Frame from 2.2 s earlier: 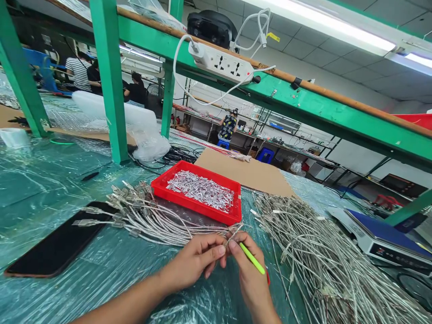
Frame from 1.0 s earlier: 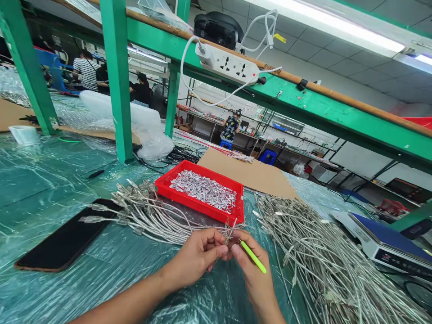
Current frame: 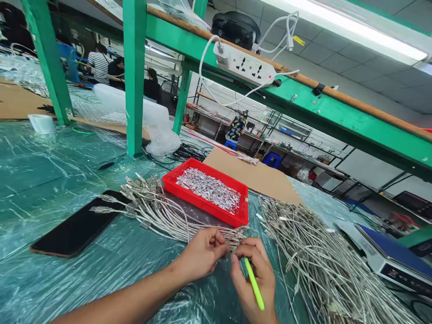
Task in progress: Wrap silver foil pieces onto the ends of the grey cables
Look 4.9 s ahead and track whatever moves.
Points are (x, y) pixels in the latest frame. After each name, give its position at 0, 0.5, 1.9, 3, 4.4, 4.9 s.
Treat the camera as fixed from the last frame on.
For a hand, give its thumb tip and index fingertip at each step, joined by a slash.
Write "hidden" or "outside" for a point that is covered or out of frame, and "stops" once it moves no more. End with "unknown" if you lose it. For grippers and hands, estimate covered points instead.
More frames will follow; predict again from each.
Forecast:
neon green pick tool: (252, 279) (253, 257) (257, 258) (253, 276) (254, 283) (250, 253)
grey cable: (188, 238) (188, 236) (180, 243) stops
left hand: (232, 245)/(224, 244) (232, 242)/(224, 243) (226, 236)/(218, 238) (228, 238)/(220, 239) (231, 243)/(222, 244) (229, 245)/(224, 245)
right hand: (236, 256)/(235, 258) (236, 246)/(237, 238) (252, 245)/(246, 233) (243, 257)/(237, 257) (245, 262)/(237, 263) (239, 242)/(237, 241)

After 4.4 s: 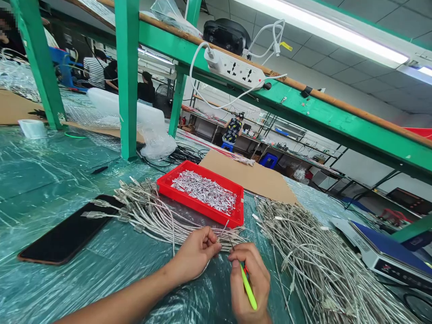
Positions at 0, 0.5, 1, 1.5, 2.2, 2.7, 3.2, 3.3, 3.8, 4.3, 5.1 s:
neon green pick tool: (246, 283) (244, 253) (234, 270) (252, 262) (249, 261) (254, 261) (252, 261) (249, 261) (256, 259) (250, 259) (261, 260)
grey cable: (174, 248) (174, 249) (172, 249) (175, 239) (179, 252) (178, 244) (185, 267) (184, 264) (186, 266) (188, 264) (183, 241)
left hand: (225, 245)/(216, 246) (223, 247)/(218, 247) (218, 248)/(216, 249) (225, 235)/(222, 245) (235, 264)/(230, 264) (225, 232)/(219, 242) (215, 215)/(210, 231) (210, 210)/(205, 227) (219, 223)/(220, 240) (206, 206)/(201, 221) (228, 240)/(224, 265)
right hand: (238, 263)/(230, 264) (232, 243)/(231, 242) (225, 253)/(220, 251) (241, 245)/(237, 244) (232, 244)/(231, 255) (238, 239)/(236, 257) (234, 240)/(232, 258) (234, 240)/(232, 257) (239, 240)/(237, 254) (235, 240)/(233, 256) (249, 236)/(241, 238)

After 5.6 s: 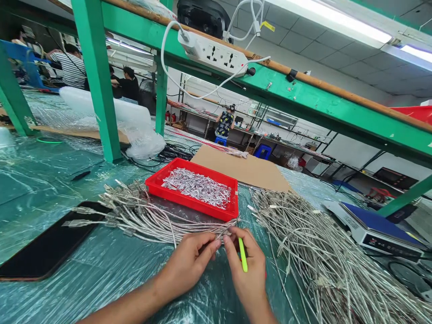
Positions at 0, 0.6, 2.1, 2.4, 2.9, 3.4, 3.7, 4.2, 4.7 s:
neon green pick tool: (242, 252) (242, 251) (207, 276) (197, 291) stops
red-handled scissors: (254, 273) (254, 273) (254, 273) (254, 273) (232, 272) (222, 281) (222, 266) (222, 260) (223, 259)
grey cable: (175, 244) (174, 246) (184, 258) (185, 261) (186, 256) (184, 259) (184, 260) (189, 261) (191, 263)
left hand: (222, 240)/(219, 258) (223, 242)/(217, 262) (209, 219)/(215, 225) (212, 223)/(210, 241) (206, 214)/(210, 223) (208, 215)/(210, 227) (207, 216)/(208, 232) (212, 226)/(214, 241) (214, 228)/(213, 246)
right hand: (228, 240)/(227, 233) (226, 238)/(226, 251) (213, 272)/(200, 267) (216, 275)/(203, 271) (254, 279)/(245, 277) (239, 283)/(229, 278) (225, 271)/(224, 267) (214, 254)/(222, 264) (213, 254)/(220, 266)

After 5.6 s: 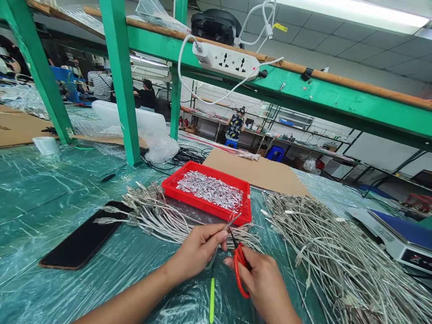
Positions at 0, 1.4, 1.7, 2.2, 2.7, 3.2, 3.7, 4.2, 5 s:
red-handled scissors: (239, 264) (245, 272) (247, 275) stops
grey cable: (206, 265) (201, 262) (191, 236) (181, 252) (182, 250) (178, 248) (178, 245) (178, 241) (183, 266)
silver foil piece: hidden hidden hidden (249, 248) (249, 248) (243, 246) (240, 245) (241, 251) hidden
left hand: (228, 232)/(226, 250) (222, 220)/(228, 233) (232, 243)/(230, 251) (230, 254)/(230, 261) (236, 254)/(240, 260) (233, 259)/(232, 264) (229, 241)/(228, 250) (227, 230)/(227, 243) (216, 220)/(219, 224)
right hand: (229, 256)/(235, 267) (251, 262)/(243, 260) (248, 244)/(242, 244) (237, 247)/(238, 254) (242, 249)/(237, 251) (256, 237)/(237, 244) (252, 237)/(242, 239) (239, 242)/(240, 252) (225, 200)/(230, 199)

